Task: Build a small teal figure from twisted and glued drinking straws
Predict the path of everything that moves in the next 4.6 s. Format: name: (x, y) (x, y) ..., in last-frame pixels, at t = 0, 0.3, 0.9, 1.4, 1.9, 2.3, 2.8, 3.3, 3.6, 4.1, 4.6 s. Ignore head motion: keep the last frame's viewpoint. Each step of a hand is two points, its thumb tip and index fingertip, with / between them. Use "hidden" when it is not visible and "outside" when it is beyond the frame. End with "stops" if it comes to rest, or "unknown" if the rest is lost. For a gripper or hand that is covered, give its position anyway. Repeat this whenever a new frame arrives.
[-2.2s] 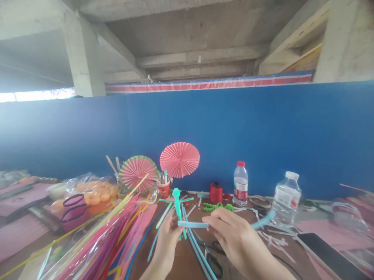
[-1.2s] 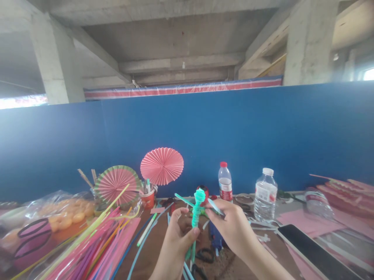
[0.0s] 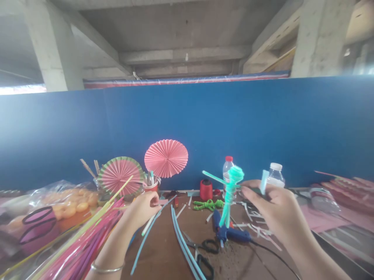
teal pipe-cleaner figure: (229, 194) (260, 178) (229, 194) (213, 212) (214, 225) stops
light blue pipe cleaner: (264, 184) (310, 174) (254, 182) (235, 197) (239, 207) (237, 201) (229, 204) (226, 202) (225, 202) (224, 203) (221, 203)
left hand: (159, 205)/(158, 206) (155, 206)/(154, 210) (158, 205)/(157, 212) (163, 198)/(159, 208) (168, 200)/(163, 207) (171, 198)/(161, 209) (173, 196)/(178, 195) (188, 212)/(195, 214) (188, 208)/(194, 212) (197, 212)/(198, 202) (206, 216)/(202, 208)
right hand: (244, 188)/(241, 188) (281, 178)/(277, 177) (241, 187)/(239, 191) (224, 199)/(221, 199) (224, 209)/(222, 212) (221, 212)/(223, 220) (224, 212)/(225, 222) (225, 209)/(229, 221) (224, 209)/(228, 220) (224, 210)/(227, 220) (222, 210)/(225, 220)

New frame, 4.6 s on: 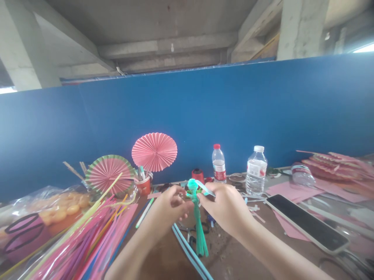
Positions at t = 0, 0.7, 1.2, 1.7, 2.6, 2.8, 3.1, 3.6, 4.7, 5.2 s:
teal pipe-cleaner figure: (197, 210) (189, 199) (189, 195) (172, 186) (163, 180) (142, 177) (133, 180) (149, 186) (188, 197) (186, 192)
light blue pipe cleaner: (204, 187) (205, 197) (207, 193) (223, 225) (196, 198) (202, 208) (239, 213) hidden (195, 194) (242, 219)
left hand: (190, 201)/(188, 194) (191, 197)/(189, 190) (191, 200)/(189, 191) (171, 186)/(171, 182) (162, 180)/(162, 176) (143, 176)/(142, 173) (134, 181)/(132, 177) (149, 186)/(149, 183) (191, 197)/(188, 191) (189, 198)/(182, 191)
right hand: (204, 193)/(208, 202) (200, 196)/(191, 194) (199, 192)/(198, 199) (212, 223)/(213, 224) (193, 203)/(197, 214) (205, 214)/(211, 229) (244, 214)/(256, 220) unknown

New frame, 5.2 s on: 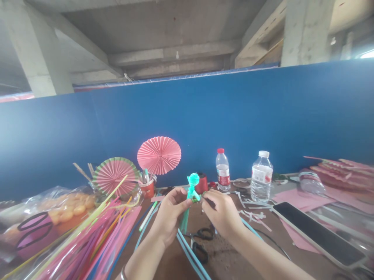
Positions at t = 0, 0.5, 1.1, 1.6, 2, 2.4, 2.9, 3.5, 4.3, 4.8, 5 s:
teal pipe-cleaner figure: (191, 195) (191, 196) (187, 195) (171, 191) (174, 192) (174, 194) (170, 188) (175, 217) (179, 221) (178, 220) (177, 219)
light blue pipe cleaner: (247, 225) (245, 228) (197, 200) (199, 196) (198, 204) (204, 193) (195, 218) (226, 243) stops
left hand: (193, 201)/(187, 194) (193, 199)/(190, 194) (188, 197)/(184, 194) (174, 189)/(168, 188) (177, 193)/(173, 191) (175, 190)/(174, 188) (170, 185)/(169, 185) (175, 216)/(177, 215) (183, 224)/(185, 223) (180, 222)/(183, 221) (180, 220)/(182, 220)
right hand: (206, 200)/(205, 209) (202, 199)/(202, 211) (198, 201)/(198, 204) (210, 200)/(206, 200) (212, 203)/(209, 209) (222, 195)/(219, 201) (213, 219)/(210, 226) (185, 233)/(183, 239) (194, 231)/(192, 239) (198, 235)/(185, 232) (198, 234)/(184, 229)

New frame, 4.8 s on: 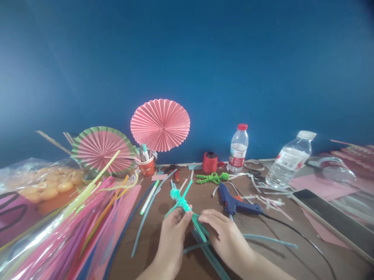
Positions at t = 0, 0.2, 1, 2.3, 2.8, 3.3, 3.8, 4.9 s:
left hand: (191, 212)/(193, 209) (192, 211)/(193, 209) (198, 216)/(198, 214) (197, 219)/(196, 212) (192, 211)/(188, 207) (194, 214)/(192, 210) (190, 212)/(188, 207) (192, 213)/(189, 209)
right hand: (213, 227)/(198, 225) (214, 227)/(198, 223) (208, 221)/(206, 229) (205, 218)/(211, 228) (214, 237)/(201, 224) (208, 219)/(205, 225) (214, 226)/(202, 217) (209, 224)/(205, 227)

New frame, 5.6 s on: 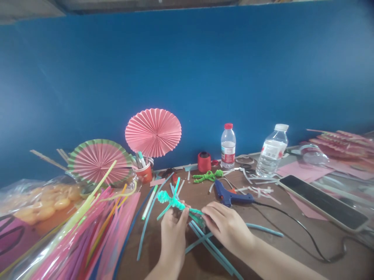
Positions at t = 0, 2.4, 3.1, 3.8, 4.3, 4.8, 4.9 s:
teal pipe-cleaner figure: (180, 206) (180, 207) (170, 204) (167, 205) (166, 206) (164, 201) (166, 201)
left hand: (187, 207)/(184, 204) (187, 208)/(184, 203) (178, 205)/(175, 203) (174, 206)/(170, 201) (173, 206)/(170, 203) (172, 202)/(170, 201) (173, 202)/(172, 201)
right hand: (207, 216)/(202, 217) (209, 215)/(203, 215) (204, 207)/(201, 213) (202, 210)/(208, 218) (206, 204)/(216, 223) (202, 230)/(197, 230) (195, 248)/(191, 245)

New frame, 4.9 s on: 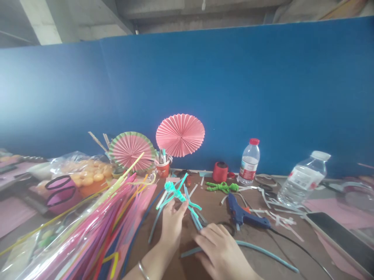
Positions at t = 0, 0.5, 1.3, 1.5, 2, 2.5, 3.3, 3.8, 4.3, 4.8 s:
teal pipe-cleaner figure: (181, 198) (196, 200) (205, 204) (206, 206) (206, 208) (206, 207) (206, 207) (203, 207) (204, 208) (201, 204)
light blue pipe cleaner: (241, 243) (263, 233) (257, 236) (257, 233) (262, 252) (259, 252) (259, 246) (259, 243) (260, 246) (262, 249)
left hand: (188, 201)/(186, 199) (195, 207)/(193, 205) (206, 215)/(201, 208) (206, 215)/(201, 209) (203, 214)/(199, 212) (205, 214)/(201, 211) (205, 215)/(204, 214) (205, 214)/(203, 215) (207, 216)/(205, 215) (203, 212)/(203, 211)
right hand: (201, 248)/(198, 244) (218, 214)/(210, 215) (216, 215)/(212, 219) (215, 216)/(211, 222) (207, 216)/(208, 224) (208, 217)/(209, 221) (214, 220)/(209, 221) (214, 217)/(209, 220) (215, 215)/(211, 215) (213, 218)/(207, 216)

